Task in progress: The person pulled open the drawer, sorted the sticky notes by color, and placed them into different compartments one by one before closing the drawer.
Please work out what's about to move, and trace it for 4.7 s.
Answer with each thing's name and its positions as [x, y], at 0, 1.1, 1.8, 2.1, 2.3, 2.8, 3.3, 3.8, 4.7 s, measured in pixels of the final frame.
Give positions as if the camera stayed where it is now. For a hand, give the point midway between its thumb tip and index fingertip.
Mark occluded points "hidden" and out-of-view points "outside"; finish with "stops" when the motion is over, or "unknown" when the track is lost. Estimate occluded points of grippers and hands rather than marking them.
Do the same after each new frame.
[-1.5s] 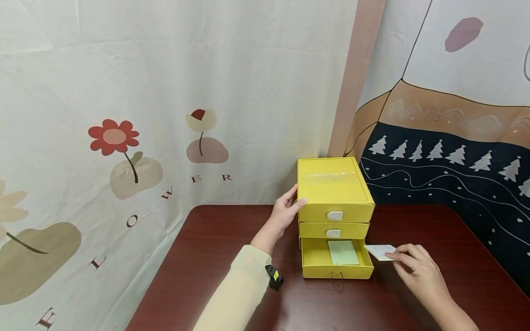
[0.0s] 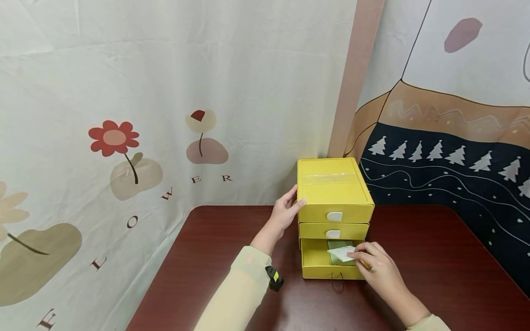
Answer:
pale blue-white sticky note: [343, 254] [327, 253] [327, 255] [327, 254] [327, 254] [328, 258] [330, 258] [330, 251] [330, 251]
right hand: [345, 258] [327, 256] [326, 256] [326, 256] [326, 256] [328, 256] [331, 258] [345, 269] [348, 268]

